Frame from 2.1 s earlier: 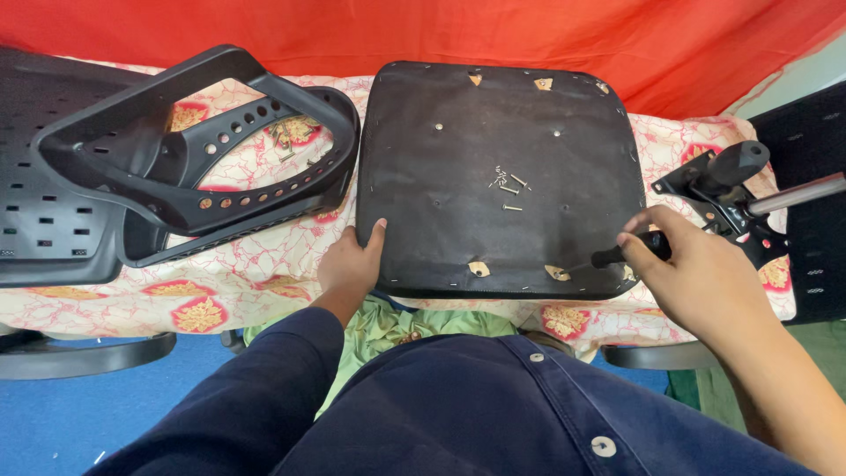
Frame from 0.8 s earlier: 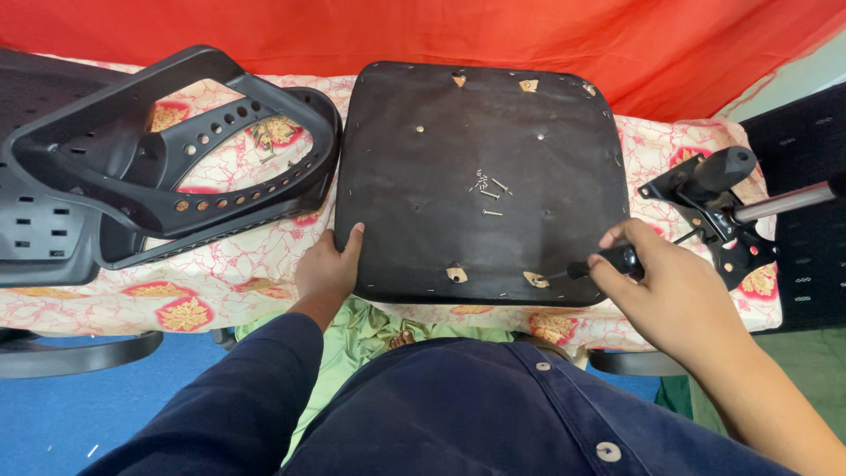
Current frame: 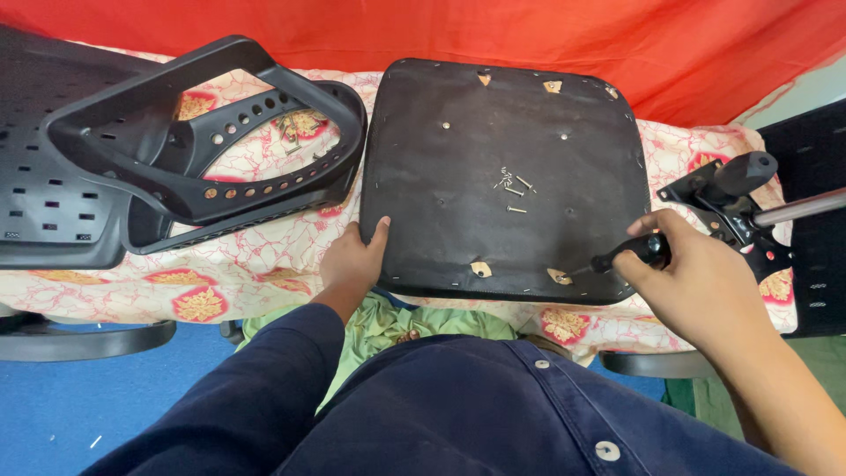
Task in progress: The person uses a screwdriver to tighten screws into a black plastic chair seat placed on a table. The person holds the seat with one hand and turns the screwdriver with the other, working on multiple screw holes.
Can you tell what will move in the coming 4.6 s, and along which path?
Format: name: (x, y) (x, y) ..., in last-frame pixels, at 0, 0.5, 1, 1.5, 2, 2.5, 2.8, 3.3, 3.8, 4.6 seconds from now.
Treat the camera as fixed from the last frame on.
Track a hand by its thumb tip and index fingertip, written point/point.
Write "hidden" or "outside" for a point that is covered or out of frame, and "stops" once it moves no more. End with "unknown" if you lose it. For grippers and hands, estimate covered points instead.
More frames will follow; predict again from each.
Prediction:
right hand: (617, 260)/(637, 234) (622, 269)/(638, 248) (617, 261)/(644, 261) (613, 249)/(638, 244) (618, 249)/(636, 251) (628, 242)/(640, 243) (637, 250)/(662, 228) (677, 234)/(648, 243) (687, 237)/(651, 250) (647, 238)/(636, 242)

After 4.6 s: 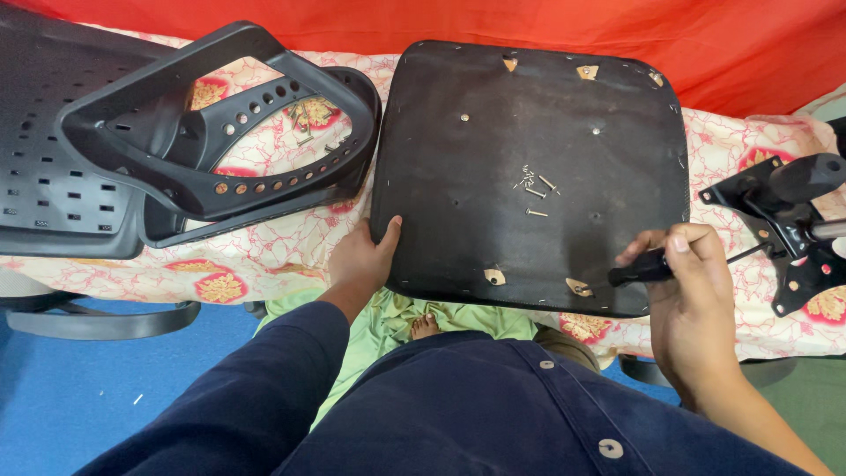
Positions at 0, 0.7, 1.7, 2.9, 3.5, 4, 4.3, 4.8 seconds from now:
black-handled screwdriver: (637, 271) (641, 269) (679, 270) (664, 253) (669, 270) (665, 263) stops
long silver screw: (582, 288) (580, 284) (594, 276) stops
right hand: (679, 243)/(667, 247) (693, 236)/(676, 240) (759, 246)/(730, 255) (726, 222)/(703, 224) (741, 247)/(716, 252) (744, 232)/(705, 237) (722, 237)/(715, 237) (737, 230)/(696, 237)

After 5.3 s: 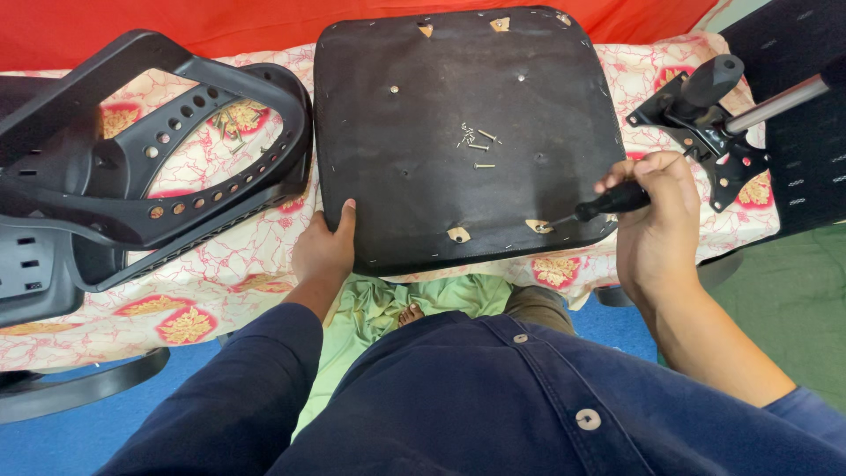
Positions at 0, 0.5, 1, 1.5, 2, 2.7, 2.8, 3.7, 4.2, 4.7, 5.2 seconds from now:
black-handled screwdriver: (604, 205) (606, 201) (600, 203) (604, 199) (600, 199) (595, 193) (593, 194) (578, 208) (591, 207) (587, 236) (576, 232)
right hand: (645, 169)/(644, 167) (675, 157)/(654, 167) (660, 158)/(631, 177) (677, 149)/(633, 171) (668, 151)/(631, 176) (654, 145)/(618, 165) (652, 145)/(615, 168) (620, 154)/(590, 172) (648, 150)/(626, 163) (619, 194)/(612, 233) (597, 177)/(592, 202)

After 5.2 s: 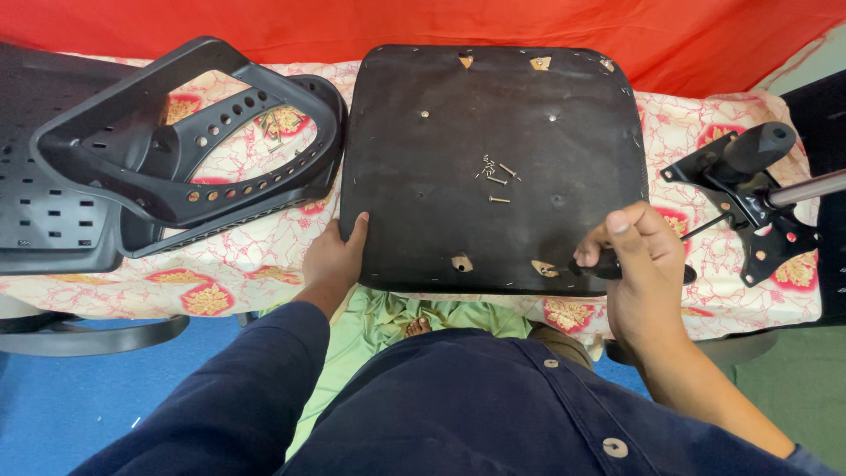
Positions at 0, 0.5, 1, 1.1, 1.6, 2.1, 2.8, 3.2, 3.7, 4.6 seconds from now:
black-handled screwdriver: (592, 267) (593, 259) (600, 239) (614, 237) (576, 269) (578, 273) (576, 269) (571, 270) (576, 271) (579, 270)
right hand: (618, 216)/(611, 240) (654, 190)/(604, 237) (645, 172)/(612, 213) (609, 180)/(603, 215) (542, 273)/(557, 266) (544, 271)/(562, 272) (547, 273)/(558, 275) (544, 284)/(556, 264) (549, 276)/(560, 275) (550, 274)/(563, 269)

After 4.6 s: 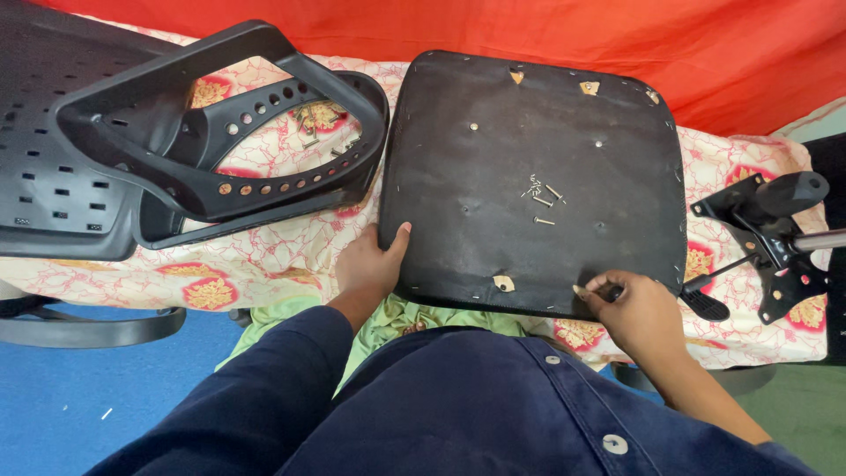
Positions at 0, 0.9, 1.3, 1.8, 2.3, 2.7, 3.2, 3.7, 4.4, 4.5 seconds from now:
black-handled screwdriver: (611, 292) (669, 206) (685, 273) (757, 283) (754, 285) (752, 287) (753, 285) (751, 287) (738, 274) (733, 272)
long silver screw: (583, 291) (602, 172) stops
right hand: (581, 294)/(593, 290) (632, 191)/(623, 189) (654, 235)/(649, 242) outside/(830, 271) outside/(818, 268) (831, 230)/(808, 270) (835, 234)/(815, 262) (828, 237)/(806, 272) (805, 223)/(789, 243) (786, 228)/(771, 251)

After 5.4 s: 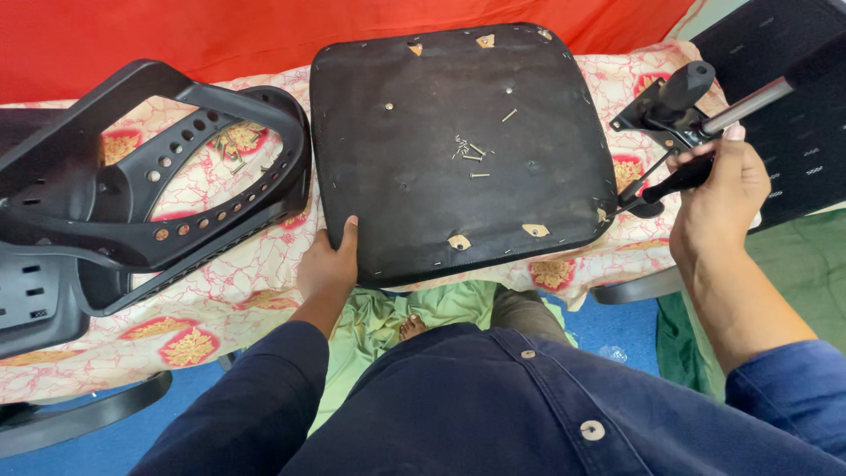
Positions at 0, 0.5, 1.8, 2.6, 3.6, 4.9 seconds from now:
black-handled screwdriver: (668, 186) (665, 190) (629, 220) (634, 252) (630, 256) (639, 241)
left hand: (353, 221)/(332, 237) (352, 221)/(328, 233) (347, 225)/(354, 259) (345, 229)/(355, 263) stops
right hand: (740, 130)/(707, 157) (707, 151)/(692, 170) (658, 171)/(625, 192) (647, 218)/(635, 223) (641, 221)/(650, 220) (662, 199)/(657, 202)

